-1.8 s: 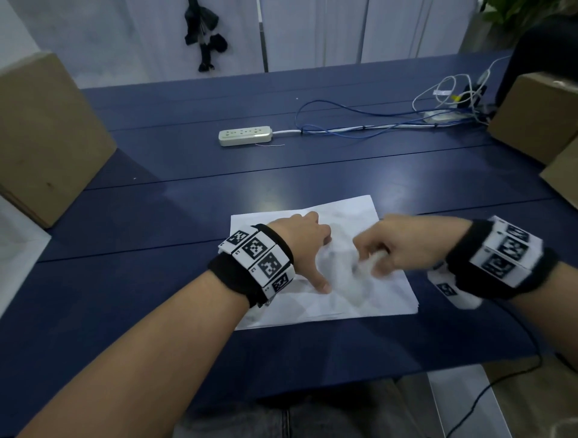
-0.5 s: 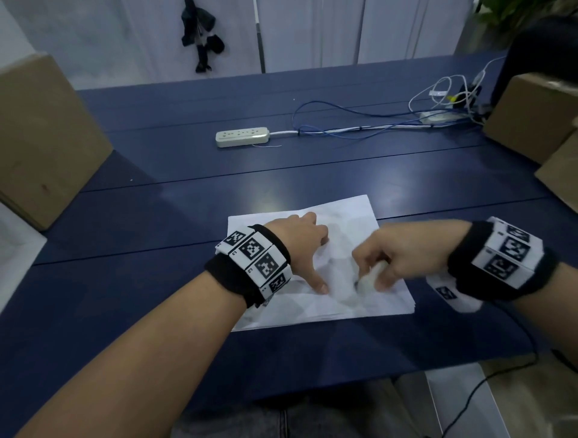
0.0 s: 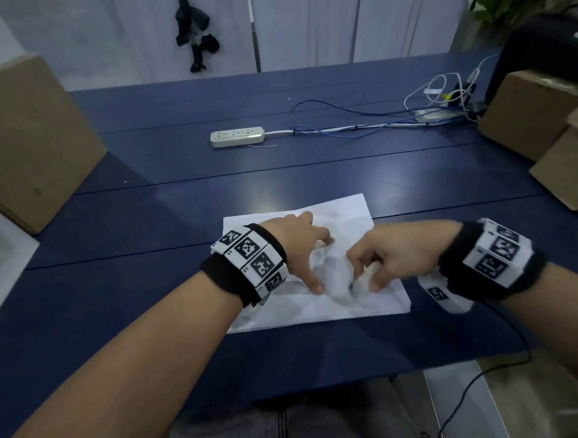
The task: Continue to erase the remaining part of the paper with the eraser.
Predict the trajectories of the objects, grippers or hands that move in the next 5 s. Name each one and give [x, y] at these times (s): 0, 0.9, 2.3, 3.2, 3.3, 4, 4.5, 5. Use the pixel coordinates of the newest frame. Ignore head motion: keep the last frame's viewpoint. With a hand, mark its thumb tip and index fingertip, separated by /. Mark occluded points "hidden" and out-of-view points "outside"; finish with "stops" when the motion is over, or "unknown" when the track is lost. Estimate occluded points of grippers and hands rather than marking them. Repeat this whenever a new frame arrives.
white eraser: [364, 280] [365, 262] [367, 241] [380, 270] [383, 274] [384, 281] [379, 250] [378, 259]
left hand: [323, 294]/[329, 241] [338, 290]/[331, 243] [343, 291]/[328, 245] stops
right hand: [371, 291]/[365, 282] [372, 269]/[365, 261] [368, 246]/[368, 239] [386, 277]/[384, 268] [388, 284]/[383, 276] [393, 290]/[388, 279] [377, 267]/[390, 258] [379, 271]/[385, 261]

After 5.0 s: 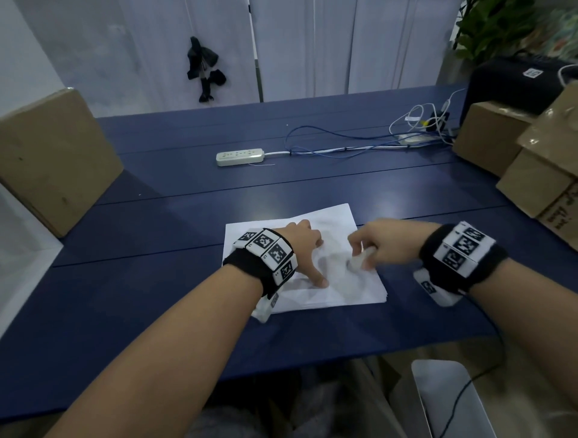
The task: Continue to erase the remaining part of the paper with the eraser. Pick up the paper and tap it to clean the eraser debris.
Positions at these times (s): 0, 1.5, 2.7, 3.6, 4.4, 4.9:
white eraser: [360, 259] hidden [401, 239] stops
white paper sheets: [314, 261] [307, 261] [435, 399] [452, 396] [435, 387] [443, 386]
left hand: [327, 288]/[316, 246] [272, 280]/[240, 280] [398, 406]/[386, 396] [401, 393]/[390, 384] [397, 384]/[392, 388] [398, 387]/[391, 387]
right hand: [359, 267]/[363, 257] [355, 251]/[359, 247] [467, 406]/[472, 406] [417, 397]/[395, 364] [437, 408]/[414, 399] [434, 395]/[405, 374]

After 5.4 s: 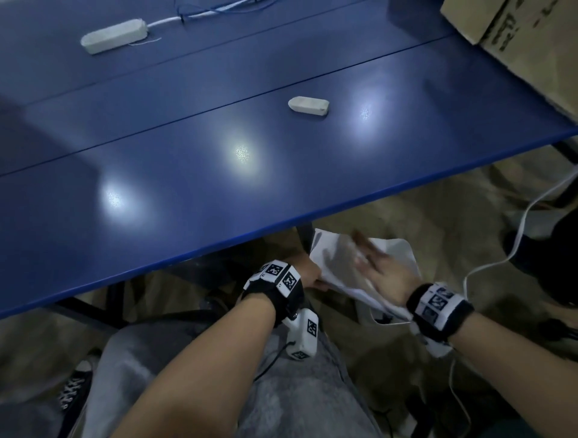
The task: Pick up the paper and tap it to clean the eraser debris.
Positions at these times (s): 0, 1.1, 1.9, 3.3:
white paper sheets: [345, 266] [345, 265] [344, 272] [125, 118]
left hand: [318, 272]/[315, 272] [306, 265]/[296, 261] [311, 272]/[309, 276] [1, 139]/[21, 153]
right hand: [354, 252]/[355, 235] [387, 297]/[392, 302] [352, 254]/[344, 245] [242, 53]/[250, 68]

